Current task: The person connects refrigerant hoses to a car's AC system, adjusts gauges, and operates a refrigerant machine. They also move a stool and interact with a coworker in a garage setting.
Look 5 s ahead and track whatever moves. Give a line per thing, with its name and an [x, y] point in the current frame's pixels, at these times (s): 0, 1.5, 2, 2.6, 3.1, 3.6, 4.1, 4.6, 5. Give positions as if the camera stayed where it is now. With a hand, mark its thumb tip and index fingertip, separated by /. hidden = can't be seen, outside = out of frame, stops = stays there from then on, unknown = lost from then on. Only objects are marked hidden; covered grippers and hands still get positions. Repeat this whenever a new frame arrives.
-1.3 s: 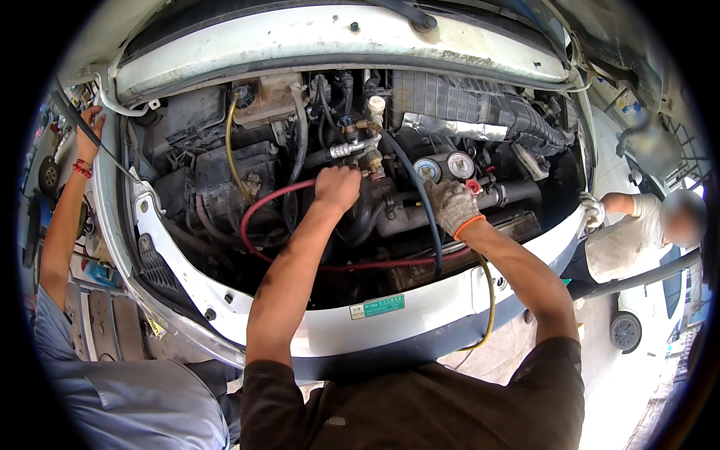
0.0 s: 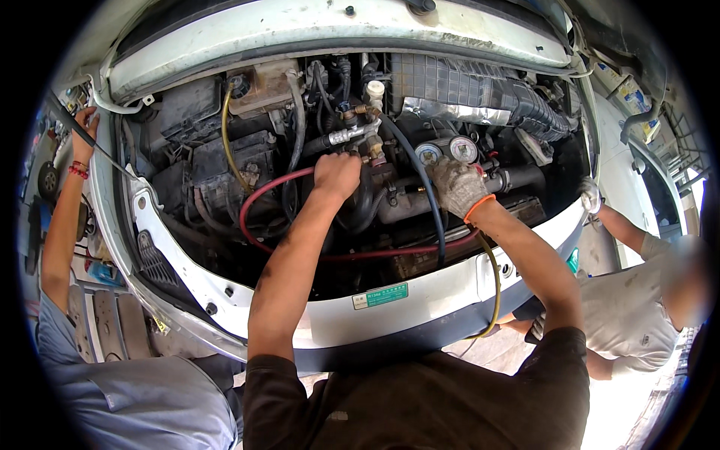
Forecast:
red refrigerant hose: [254, 242] [253, 240] [253, 233] [255, 223] [255, 223] [255, 223] hidden hidden hidden
yellow refrigerant hose: [497, 301] [497, 301] [497, 301] [497, 301] [497, 301] [478, 301] [464, 301] [441, 313] [441, 313]
left hand: [355, 168]/[350, 168] [354, 166]/[354, 169] [358, 171]/[350, 163] [399, 194]/[398, 171] [430, 187]/[413, 170] [429, 189]/[423, 159] [480, 148]/[473, 127] [447, 135]/[435, 123] [475, 309]/[480, 297]
right hand: [436, 186]/[438, 170] [435, 188]/[435, 170] [464, 174]/[474, 168] [466, 185]/[472, 184] [449, 181]/[448, 167] [455, 177]/[460, 162] [446, 381]/[448, 375] outside outside

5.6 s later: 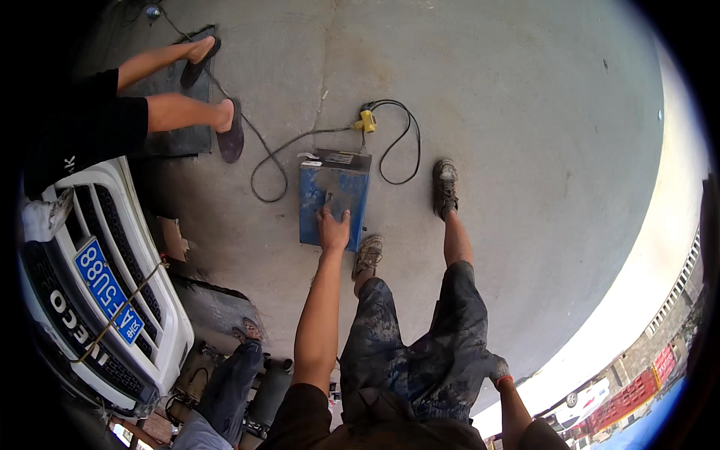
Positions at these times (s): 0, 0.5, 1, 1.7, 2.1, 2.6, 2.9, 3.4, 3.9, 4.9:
left hand: [345, 212]/[325, 205] [337, 204]/[330, 212] [306, 285]/[298, 283] [271, 83]/[272, 88] outside [182, 17]/[188, 20] [86, 54]/[88, 56] [74, 85]/[77, 85] [65, 105]/[67, 105] [58, 123]/[59, 124]
right hand: [485, 357]/[482, 358] [464, 252]/[459, 250] [520, 279]/[516, 282] [516, 24]/[512, 26] outside unknown

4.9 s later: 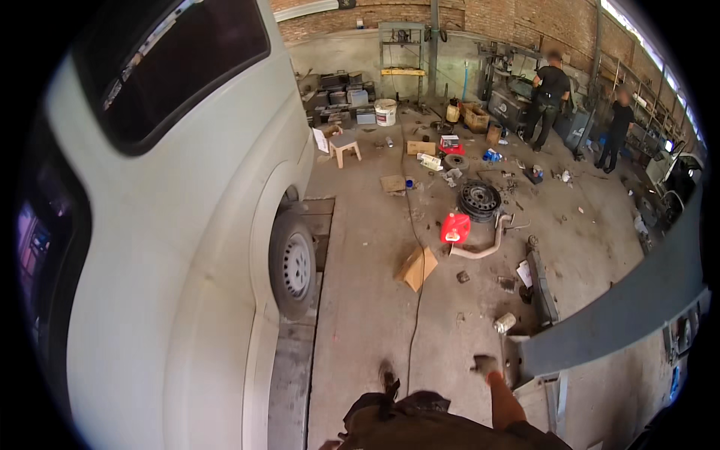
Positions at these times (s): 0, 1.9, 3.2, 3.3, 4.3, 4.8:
gray-topped plastic stool: [344, 144] [340, 162] [344, 165] [341, 165] [336, 332] [355, 416]
left hand: [341, 438]/[339, 435] [348, 169]/[351, 172] [414, 213]/[418, 219] [412, 216]/[415, 221] [498, 339]/[499, 339] [508, 445]/[507, 445]
right hand: [467, 365]/[469, 359] [354, 162]/[359, 167] [321, 176]/[319, 180] [323, 177]/[321, 182] [353, 327]/[346, 321] [385, 420]/[375, 414]

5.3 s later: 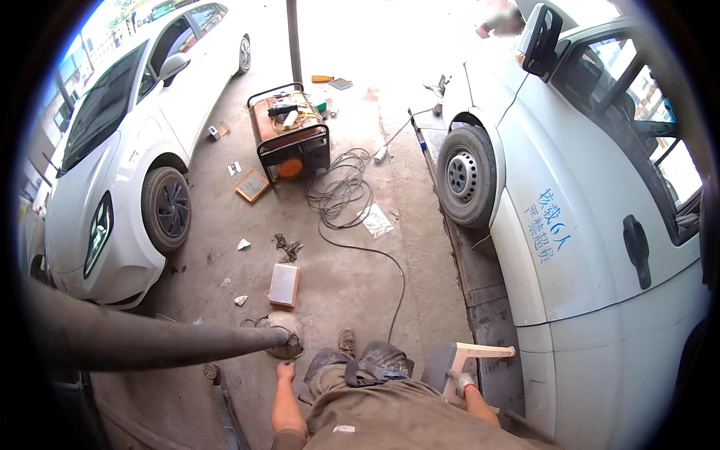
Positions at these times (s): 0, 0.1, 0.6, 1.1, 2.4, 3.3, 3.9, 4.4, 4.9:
gray-topped plastic stool: [456, 367] [446, 357] [438, 257] [422, 153] [408, 66] [455, 50] [479, 55] [490, 84] [494, 116]
left hand: [294, 364]/[292, 363] [294, 302]/[291, 299] [306, 217]/[305, 221] [317, 136]/[315, 140] [360, 42]/[359, 43] [412, 41]/[411, 43] [481, 53]/[484, 59] [496, 85]/[498, 91] [501, 120]/[504, 126]
right hand: [447, 372]/[457, 376] [441, 363]/[447, 372] [430, 250]/[440, 268] [415, 149]/[420, 165] [405, 62]/[407, 71] [453, 49]/[451, 51] [472, 56]/[473, 58] [483, 80]/[481, 84] [489, 111]/[484, 115]

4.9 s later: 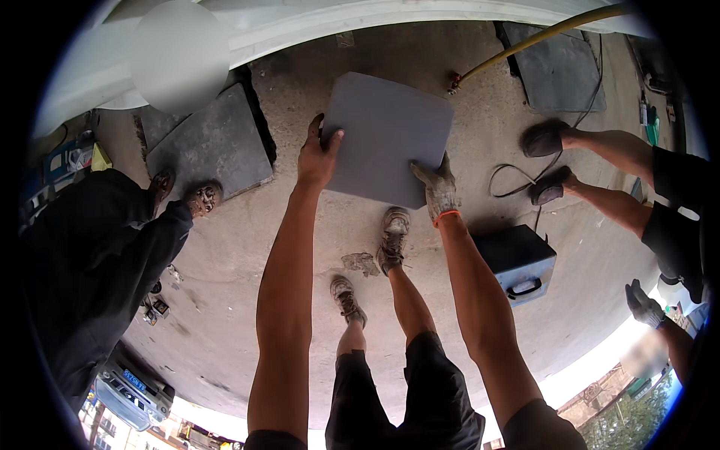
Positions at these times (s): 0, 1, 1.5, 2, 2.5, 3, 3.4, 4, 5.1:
yellow refrigerant hose: [540, 36] [540, 36] [540, 36] [540, 36] [540, 36] [540, 36] [540, 36] [540, 36] outside
blue refrigerant machine: [518, 265] [499, 267] [493, 285] [495, 315] [461, 218] [424, 117] [411, 108] [389, 101] [338, 110]
gray-topped plastic stool: [386, 141] [401, 160] stops
left hand: [344, 133]/[322, 118] [323, 145]/[323, 150] [303, 353]/[280, 351] [442, 364]/[449, 335] [430, 263]/[435, 233] [383, 143]/[383, 105] [379, 138]/[367, 100] [394, 125]/[377, 65] [386, 80]/[347, 61]
right hand: [417, 165]/[431, 148] [527, 280]/[519, 286] [506, 285]/[504, 290] [478, 342]/[480, 317] [441, 253]/[439, 227] [404, 146]/[399, 122] [402, 126]/[411, 110] [505, 216]/[524, 189] [454, 78]/[451, 69]

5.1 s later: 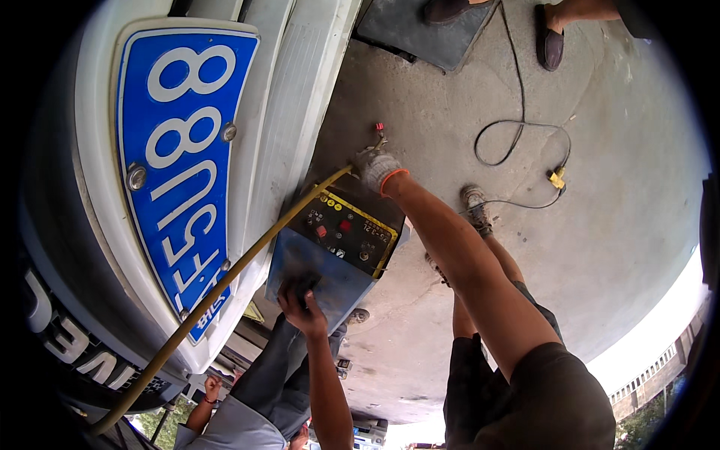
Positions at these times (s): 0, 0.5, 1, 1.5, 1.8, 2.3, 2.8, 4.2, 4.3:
yellow refrigerant hose: [231, 276] [592, 87] outside outside outside outside outside outside outside
brass tap valve with red knob: [379, 135] [451, 211] [480, 327] [411, 357] [409, 349] [422, 381] [401, 379] [391, 351] [381, 354]
left hand: [307, 290]/[296, 280] [378, 291]/[336, 271] [462, 315]/[458, 303] [406, 361]/[391, 346] [408, 355]/[408, 345] [431, 389]/[406, 374] [404, 392]/[395, 377] [387, 359]/[389, 353] [380, 364]/[383, 357]
right hand: [361, 169]/[356, 159] [510, 172]/[491, 164] [599, 274]/[562, 250] [432, 366]/[431, 357] [431, 369]/[431, 360] [431, 394]/[428, 377] [425, 400]/[423, 396] [406, 373]/[416, 367] [399, 380]/[408, 369]

